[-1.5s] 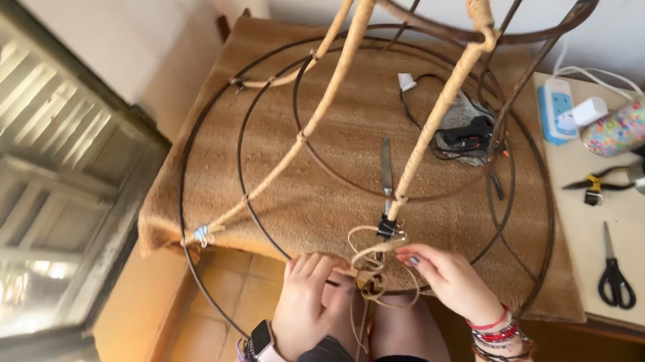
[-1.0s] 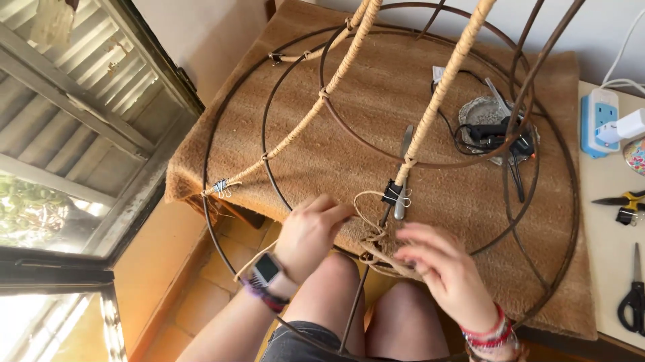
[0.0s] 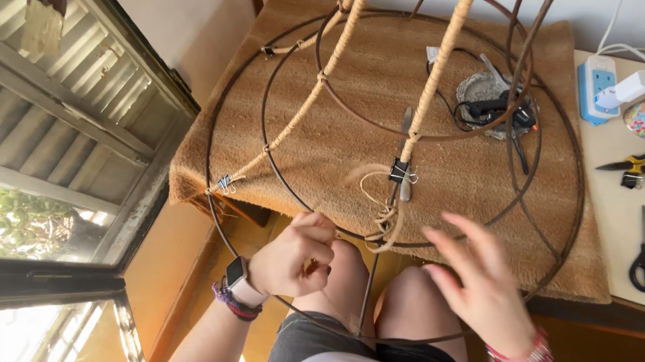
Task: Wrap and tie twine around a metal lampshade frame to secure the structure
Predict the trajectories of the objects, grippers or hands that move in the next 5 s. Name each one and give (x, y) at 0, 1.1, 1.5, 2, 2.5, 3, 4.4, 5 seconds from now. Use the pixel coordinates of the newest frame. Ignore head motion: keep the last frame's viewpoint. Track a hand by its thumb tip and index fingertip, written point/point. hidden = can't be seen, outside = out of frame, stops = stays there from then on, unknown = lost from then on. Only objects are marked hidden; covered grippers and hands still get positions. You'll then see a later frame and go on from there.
tan twine strand: (386, 226) (383, 221) (380, 220) (378, 224) (381, 225) (395, 275) (386, 222) (384, 222)
left hand: (316, 267)/(314, 273) (387, 284)/(386, 295) (386, 288)/(382, 301) (319, 257)/(340, 252) (349, 264)/(361, 254) (347, 245)/(331, 255) (352, 232)/(360, 224) (392, 234)/(381, 232)
right hand: (430, 267)/(430, 230) (418, 311)/(426, 312) (395, 297)/(397, 293) (421, 271)/(412, 264) (416, 232)/(408, 242) (485, 305)/(497, 308) (429, 278)/(429, 273) (393, 252)/(400, 243)

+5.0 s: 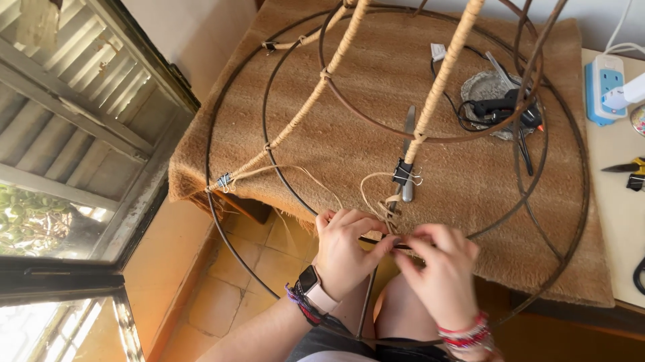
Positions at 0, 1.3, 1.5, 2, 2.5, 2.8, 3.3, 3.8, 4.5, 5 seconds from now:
tan twine strand: (388, 223) (399, 248) (397, 221) (394, 219) (388, 238) (390, 218) (385, 221) (404, 265) (390, 216) (388, 212)
left hand: (397, 237)/(385, 234) (347, 232)/(347, 234) (393, 301)/(425, 275) (433, 307)/(430, 286) (345, 246)/(367, 233) (400, 293)/(433, 268) (365, 264)/(369, 260) (359, 258)/(372, 260) (344, 244)/(345, 240) (387, 290)/(382, 297)
right hand: (397, 254)/(404, 244) (460, 278)/(466, 286) (423, 292)/(432, 295) (415, 292)/(430, 299) (456, 279)/(467, 282) (408, 293)/(405, 282) (404, 246)/(399, 239) (435, 286)/(444, 287) (467, 288)/(474, 294) (425, 298)/(426, 290)

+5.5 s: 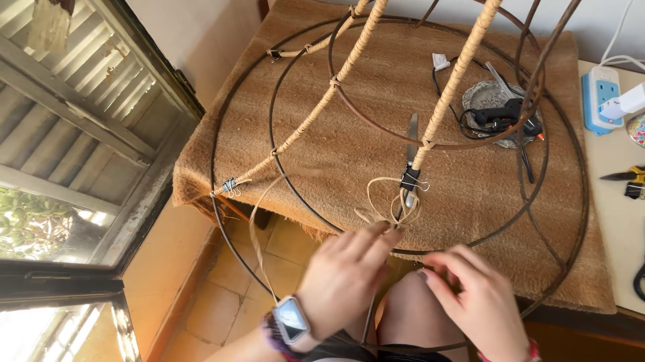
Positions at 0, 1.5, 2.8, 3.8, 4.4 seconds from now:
tan twine strand: (388, 216) (395, 219) (400, 221) (388, 245) (396, 253)
left hand: (387, 264)/(399, 233) (396, 298)/(394, 314) (386, 256)/(401, 225) (436, 330)/(430, 291) (348, 246)/(346, 245)
right hand: (427, 273)/(425, 264) (435, 292)/(444, 298) (410, 246)/(407, 247) (423, 294)/(445, 308) (504, 272)/(525, 315)

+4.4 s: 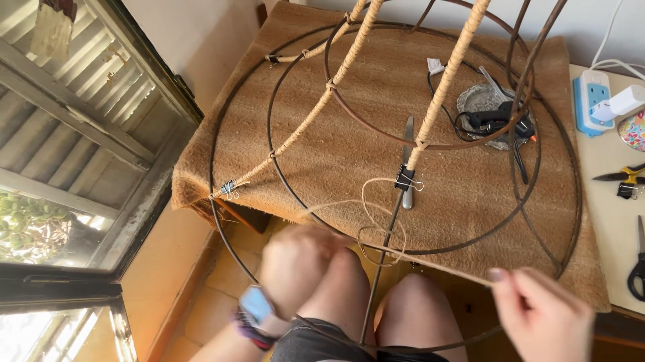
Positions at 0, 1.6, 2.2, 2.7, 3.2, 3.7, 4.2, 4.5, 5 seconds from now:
tan twine strand: (393, 251) (382, 242) (390, 219) (390, 194) (382, 219) (336, 199) (429, 229) (422, 267) (411, 251)
left hand: (346, 245)/(344, 244) (377, 294)/(385, 303) (359, 292)/(359, 296) (364, 287)/(368, 292) (384, 280)/(384, 279) (395, 245)/(394, 227) (373, 229)/(374, 224) (383, 263)/(378, 266) (342, 244)/(349, 243)
right hand: (499, 269)/(519, 310) (432, 267)/(421, 261) (470, 271)/(464, 286) (469, 270)/(459, 288) (406, 303)/(399, 302) (414, 241)/(412, 218) (490, 265)/(490, 262) (477, 275)/(487, 292) (504, 265)/(510, 292)

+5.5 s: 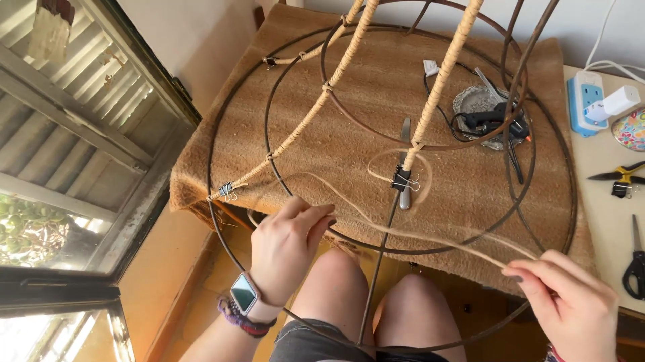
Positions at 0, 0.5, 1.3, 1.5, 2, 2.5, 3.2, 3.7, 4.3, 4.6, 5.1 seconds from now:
tan twine strand: (393, 231) (389, 231) (265, 165) (263, 162) (353, 166) (420, 202) (450, 240) (399, 293) (381, 242) (436, 246) (426, 187)
black binder clip: (401, 180) (401, 180) (401, 180) (400, 184) (435, 188) (423, 165) stops
left hand: (329, 227)/(342, 211) (350, 234)/(351, 220) (338, 206)/(340, 166) (388, 187)/(390, 163) (363, 179)/(362, 181) (389, 153)/(398, 148) (394, 194)/(395, 209) (410, 191)/(403, 183) (396, 186)/(414, 207) (398, 198)/(394, 211) (388, 203)/(381, 208)
right hand: (504, 272)/(499, 264) (460, 267)/(460, 259) (423, 210)/(427, 187) (415, 193)/(416, 182) (442, 189)/(457, 181) (445, 218)/(431, 218) (540, 269)/(534, 272) (419, 195)/(411, 194) (401, 290)/(394, 274) (512, 276)/(536, 303) (418, 231)/(449, 187)

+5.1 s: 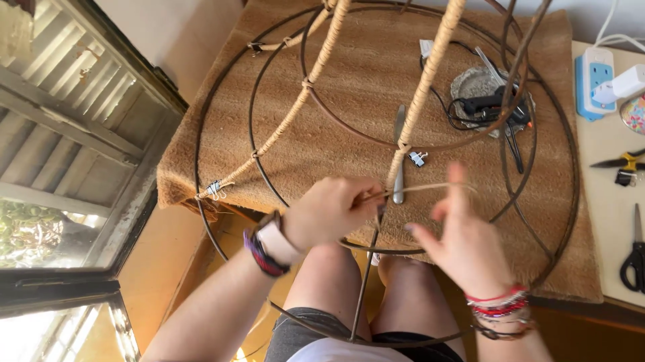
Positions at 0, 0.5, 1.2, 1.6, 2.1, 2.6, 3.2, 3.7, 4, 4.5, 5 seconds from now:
tan twine strand: (418, 187) (379, 223) (390, 296) (430, 229) (375, 200) (381, 255) (378, 275) (403, 230) (392, 222) (413, 247) (377, 193)
left hand: (378, 205)/(371, 209) (369, 211)/(364, 214) (377, 208)/(365, 217) (383, 213)/(384, 215) (386, 214)/(379, 214) (393, 176)/(387, 181) (396, 202)/(399, 213) (381, 198)/(373, 205) (372, 192)/(357, 225) (348, 208)/(336, 201) (369, 172)/(367, 174)
right hand: (410, 231)/(443, 185) (390, 235)/(390, 234) (410, 233)/(402, 220) (447, 279)/(448, 282) (384, 186)/(376, 188) (400, 185)/(391, 172) (406, 290)/(407, 286) (478, 268)/(470, 245) (412, 253)/(405, 214) (514, 287)/(521, 303) (420, 194)/(412, 175)

